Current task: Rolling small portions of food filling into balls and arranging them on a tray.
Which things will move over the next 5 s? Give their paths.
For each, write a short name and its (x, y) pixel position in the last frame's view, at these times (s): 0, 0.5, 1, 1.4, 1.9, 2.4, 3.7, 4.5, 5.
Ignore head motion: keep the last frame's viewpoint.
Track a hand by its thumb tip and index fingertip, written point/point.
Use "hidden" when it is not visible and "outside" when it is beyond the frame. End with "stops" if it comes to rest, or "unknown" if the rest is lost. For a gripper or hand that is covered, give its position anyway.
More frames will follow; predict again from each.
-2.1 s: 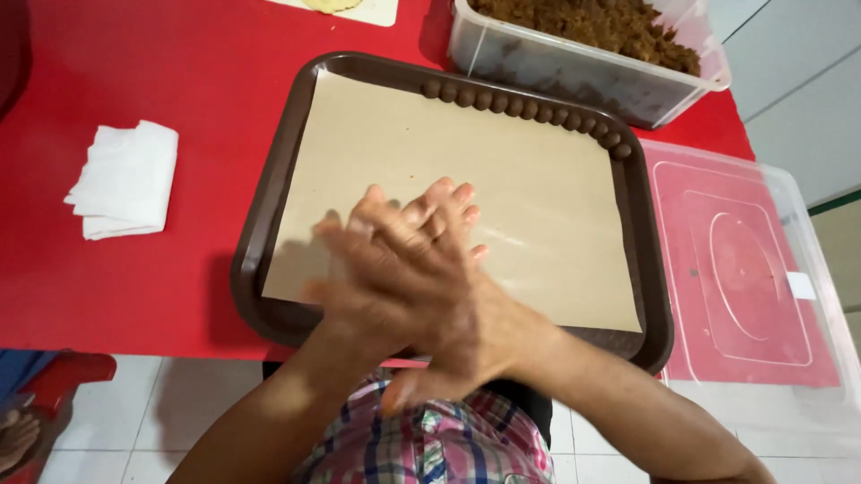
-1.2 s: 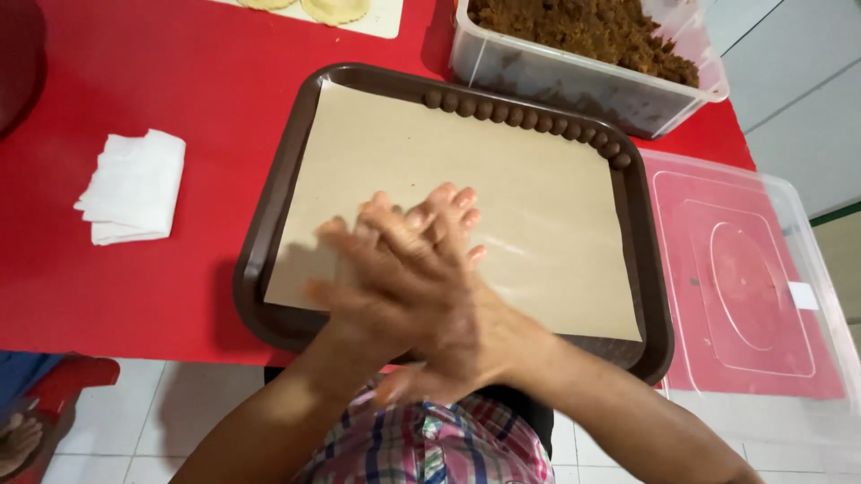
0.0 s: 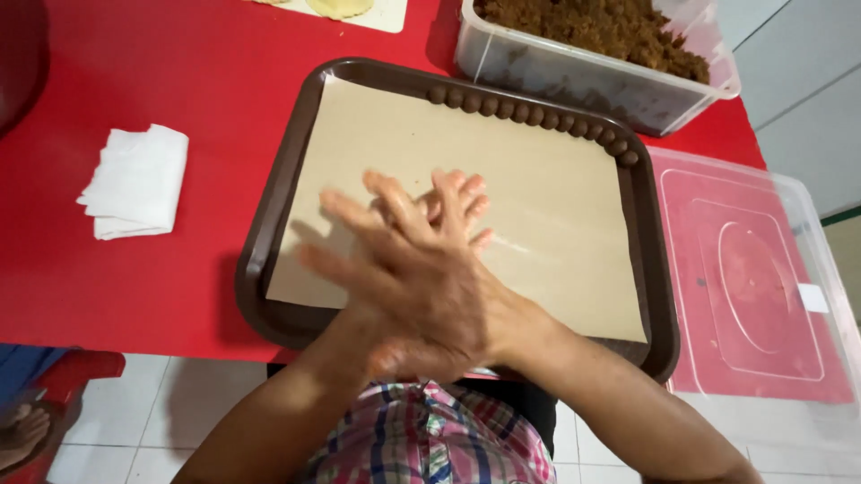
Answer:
brown filling ball: hidden hidden (433, 255) (427, 258) (419, 262) (389, 108) (419, 90) stops
left hand: (368, 345)/(318, 222) (416, 217)/(442, 172) (409, 191)/(449, 191) (389, 215)/(405, 162) (395, 221)/(443, 233) (404, 120)/(401, 110) (407, 100)/(420, 82) (402, 89)/(405, 66) (332, 99)/(327, 77)
right hand: (416, 242)/(385, 129) (395, 270)/(357, 186) (443, 253)/(393, 137) (397, 234)/(380, 148) (392, 207)/(366, 146) (594, 19)/(606, 6) (591, 10)/(600, 9) (585, 11)/(603, 11) (577, 47)/(595, 35)

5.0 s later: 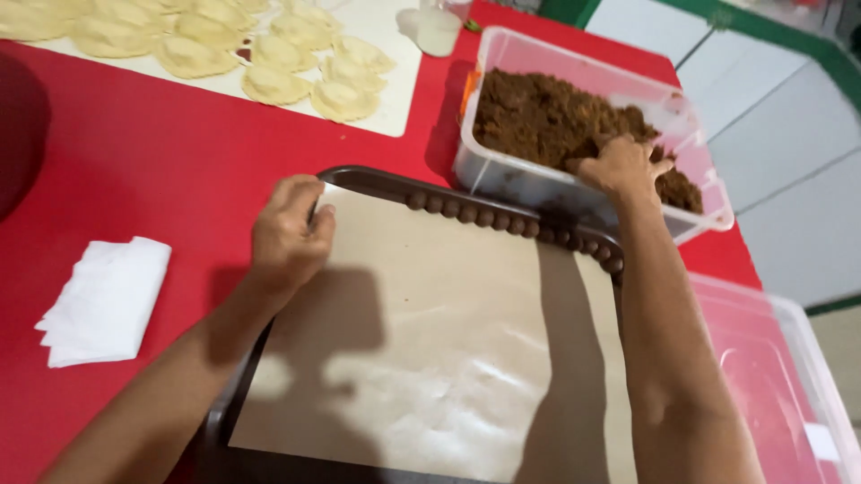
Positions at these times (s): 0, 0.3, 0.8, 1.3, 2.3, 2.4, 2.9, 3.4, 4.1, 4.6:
brown filling ball: hidden hidden hidden hidden (400, 348) (396, 360) (394, 397) (405, 398) (400, 340) hidden
left hand: (328, 210)/(325, 189) (336, 218)/(328, 198) (338, 220)/(331, 201) (342, 220)/(333, 202) (369, 291)/(440, 294) (363, 303)/(436, 300) (398, 338)/(429, 316) (393, 329)/(443, 326) (377, 274)/(428, 293) (400, 302)/(407, 298)
right hand: (575, 166)/(591, 154) (583, 158)/(591, 166) (591, 159)/(591, 155) (608, 141)/(608, 132) (411, 348)/(400, 322) (399, 372)/(390, 347) (412, 429)/(398, 401) (418, 419)/(405, 382) (527, 271)/(526, 252) (593, 157)/(588, 147)

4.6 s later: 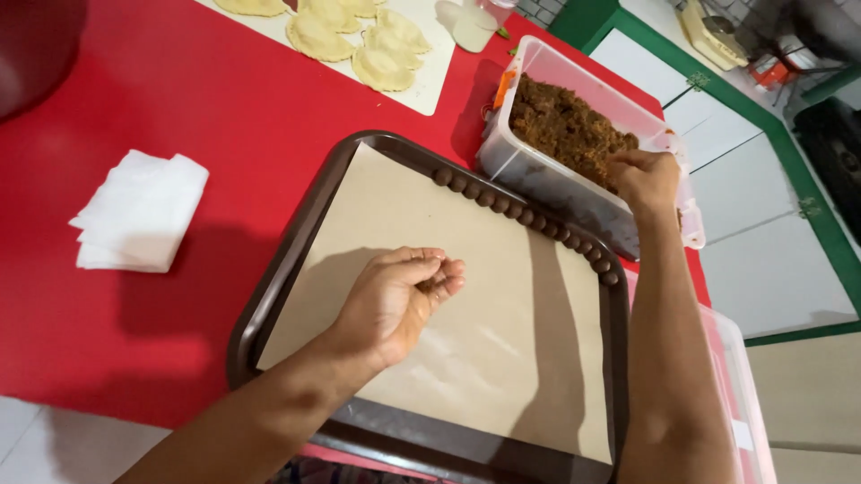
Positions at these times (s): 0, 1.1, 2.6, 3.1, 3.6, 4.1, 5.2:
brown filling ball: hidden (442, 261) (438, 266) (443, 261) (458, 257) (455, 283) hidden
left hand: (439, 258)/(444, 256) (417, 232)/(445, 240) (413, 232)/(446, 245) (419, 230)/(449, 241) (442, 228)/(466, 233) (455, 241)/(472, 254) (392, 356)/(388, 278)
right hand: (608, 166)/(604, 157) (565, 161)/(568, 166) (576, 151)/(576, 153) (591, 136)/(586, 150) (469, 250)/(466, 252) (484, 285)/(472, 267) (436, 325)/(423, 228)

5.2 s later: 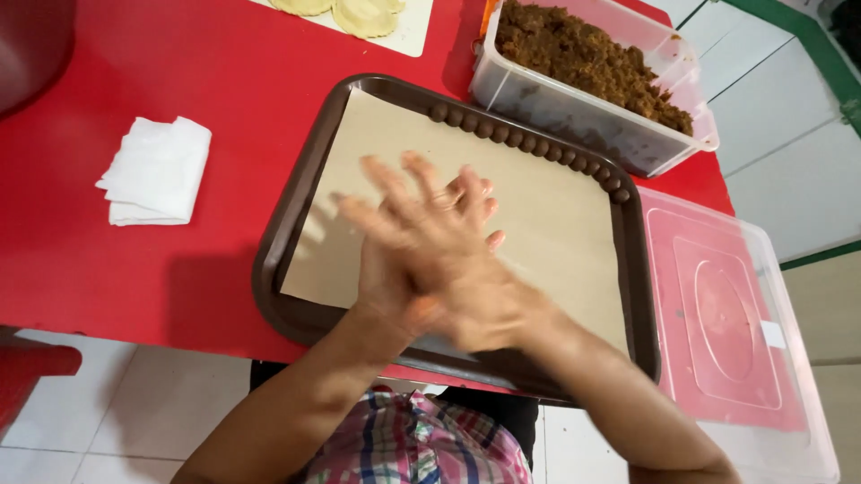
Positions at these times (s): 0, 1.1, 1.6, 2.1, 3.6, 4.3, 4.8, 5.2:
brown filling ball: hidden (452, 287) hidden hidden (457, 277) hidden hidden (434, 265)
left hand: (388, 264)/(377, 197) (439, 213)/(470, 231) (456, 225)/(508, 217) (505, 216)/(535, 187) (444, 194)/(487, 197) (476, 234)/(502, 210) (414, 185)/(472, 173) (414, 186)/(455, 202)
right hand: (421, 224)/(400, 139) (460, 231)/(453, 143) (419, 259)/(379, 193) (427, 327)/(387, 218) (452, 306)/(418, 195) (409, 343)/(361, 227) (408, 303)/(358, 212) (447, 240)/(422, 144)

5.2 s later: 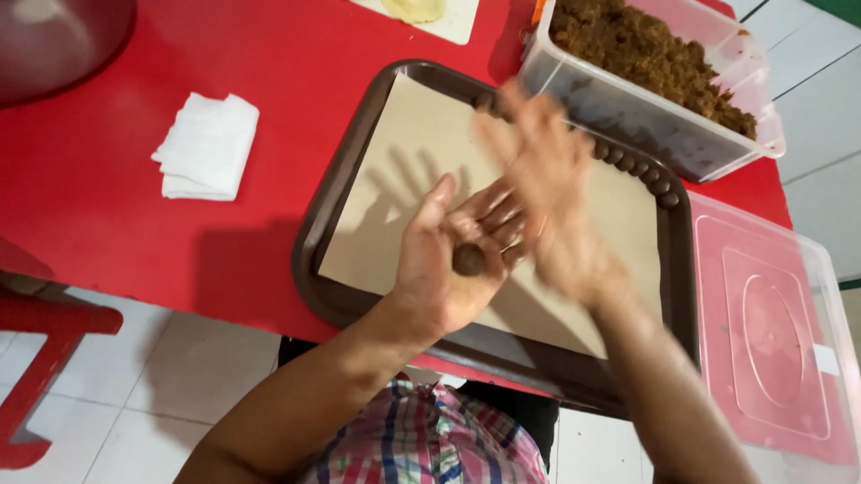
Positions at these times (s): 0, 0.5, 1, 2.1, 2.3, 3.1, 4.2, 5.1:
brown filling ball: (468, 259) hidden hidden hidden hidden (433, 239) (460, 99) (463, 102)
left hand: (453, 179)/(494, 197) (460, 229)/(460, 156) (446, 184)/(513, 171) (448, 220)/(457, 156) (391, 332)/(369, 224) (410, 196)/(452, 214) (447, 117)/(448, 95) (410, 103)/(409, 92)
right hand: (488, 235)/(466, 135) (453, 209)/(441, 123) (432, 343)/(398, 228) (436, 244)/(428, 139) (433, 255)/(420, 148) (557, 120)/(565, 71) (652, 55)/(652, 59) (673, 63)/(682, 47)

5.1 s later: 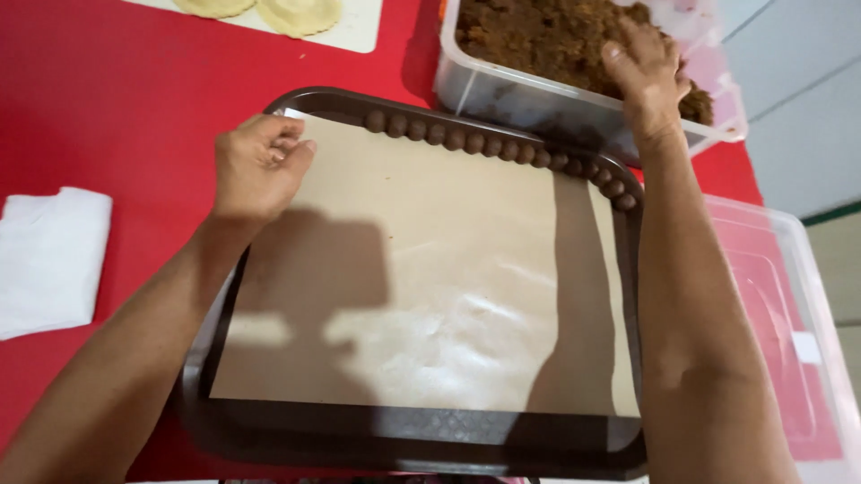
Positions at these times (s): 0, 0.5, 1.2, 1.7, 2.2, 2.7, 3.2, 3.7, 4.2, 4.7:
brown filling ball: (492, 145) (492, 145) (492, 145) (492, 145) (492, 145) (492, 145) (492, 158) (492, 171) (492, 184) (510, 214)
left hand: (309, 139)/(306, 125) (296, 129)/(291, 116) (291, 131)/(294, 124) (291, 132)/(297, 125) (294, 138)/(298, 126) (302, 137)/(304, 127) (303, 144)/(305, 138) (308, 147)/(308, 134) (491, 195)/(492, 162) (519, 223)/(530, 208)
right hand: (611, 48)/(622, 22) (769, 117)/(766, 119) (723, 158)/(724, 146) (651, 173)/(643, 160) (602, 62)/(597, 49) (558, 52)/(557, 46) (503, 165)/(500, 134) (496, 169)/(502, 158) (555, 192)/(560, 174) (583, 279)/(580, 263)

